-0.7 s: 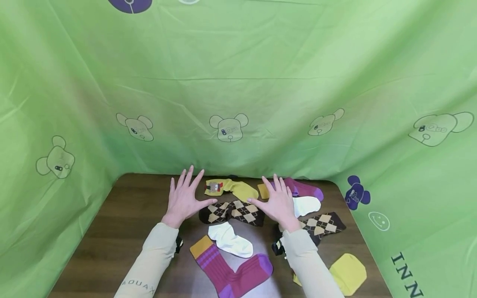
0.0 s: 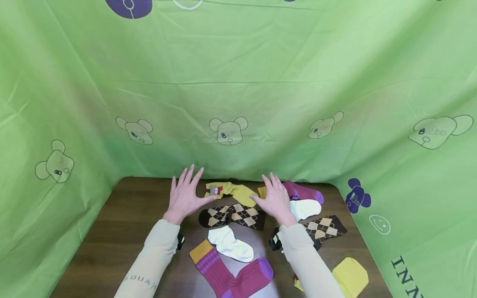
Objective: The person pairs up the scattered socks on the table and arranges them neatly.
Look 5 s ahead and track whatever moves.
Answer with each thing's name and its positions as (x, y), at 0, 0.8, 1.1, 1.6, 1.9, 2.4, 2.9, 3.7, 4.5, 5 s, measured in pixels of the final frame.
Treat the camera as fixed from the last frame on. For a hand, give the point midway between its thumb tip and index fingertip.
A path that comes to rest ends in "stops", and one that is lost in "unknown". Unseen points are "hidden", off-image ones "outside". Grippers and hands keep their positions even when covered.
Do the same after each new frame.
left hand: (213, 183) (219, 181) (220, 187) (217, 193) (210, 201) (209, 199) (210, 202) (209, 191) (203, 184) (203, 181)
right hand: (262, 186) (258, 186) (256, 189) (256, 199) (257, 199) (258, 199) (257, 200) (255, 202) (252, 190) (253, 188)

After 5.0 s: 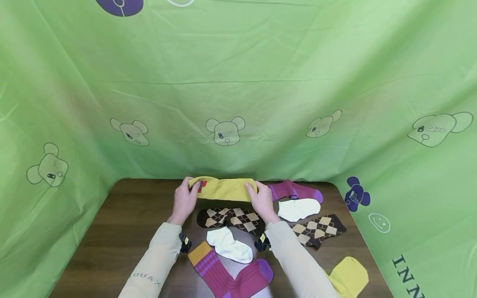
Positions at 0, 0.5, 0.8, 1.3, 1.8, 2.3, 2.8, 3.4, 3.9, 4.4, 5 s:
yellow sock with bear design: (223, 190) (218, 191) (215, 192) (207, 192) (200, 191) (195, 192) (188, 185) (174, 183) (163, 184) (159, 198) (160, 199)
left hand: (201, 183) (189, 187) (186, 186) (179, 185) (169, 181) (161, 183) (154, 180) (139, 177) (128, 177) (131, 189) (133, 194)
right hand: (252, 188) (253, 189) (250, 191) (247, 194) (242, 191) (237, 189) (233, 185) (218, 181) (207, 183) (201, 198) (200, 205)

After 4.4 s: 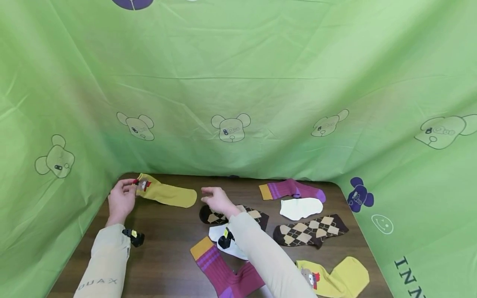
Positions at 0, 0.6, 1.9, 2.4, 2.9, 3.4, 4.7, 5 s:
left hand: (136, 183) (137, 188) (145, 182) (157, 176) (170, 177) unknown
right hand: (205, 195) (203, 201) (207, 193) (212, 188) (219, 186) (230, 185) (263, 189) (273, 193)

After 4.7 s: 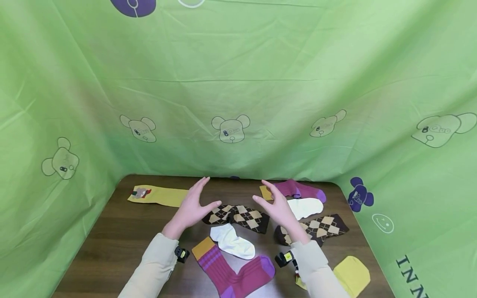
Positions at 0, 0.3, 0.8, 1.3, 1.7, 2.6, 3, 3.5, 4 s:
left hand: (218, 190) (223, 194) (233, 202) (248, 211) (258, 216) (294, 255) (303, 277) (316, 294) (310, 292)
right hand: (263, 189) (273, 193) (289, 198) (310, 203) (326, 205) (355, 222) (358, 235) (360, 253) (358, 262)

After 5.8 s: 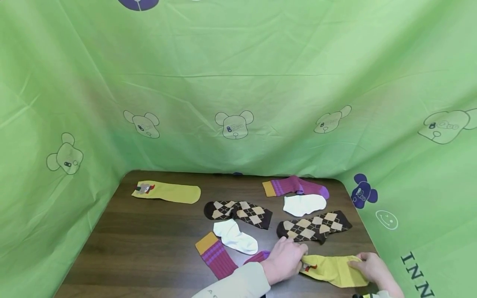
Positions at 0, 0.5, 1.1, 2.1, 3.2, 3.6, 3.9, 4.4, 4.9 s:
yellow sock with bear design: (333, 270) (329, 250) (314, 228) (289, 215) (267, 207) (259, 201) (249, 197) (239, 192) (231, 189)
left hand: (308, 261) (304, 252) (289, 230) (259, 201) (235, 194) (226, 191) (219, 186) (208, 183) (199, 180)

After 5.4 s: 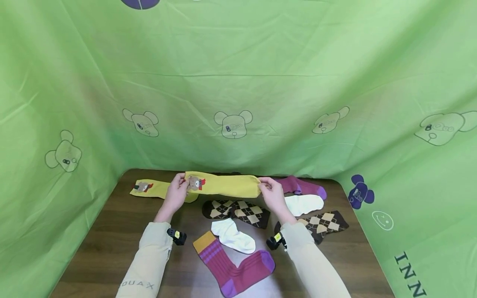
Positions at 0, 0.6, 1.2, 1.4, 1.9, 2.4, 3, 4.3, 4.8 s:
yellow sock with bear design: (223, 185) (210, 176) (192, 166) (184, 165) (166, 155) (165, 171) (169, 185) (167, 190) (170, 190)
left hand: (191, 178) (176, 170) (155, 159) (147, 156) (127, 143) (128, 158) (136, 175) (137, 179) (142, 179)
right hand: (263, 183) (252, 174) (234, 166) (226, 165) (210, 158) (203, 169) (203, 189) (197, 199) (196, 203)

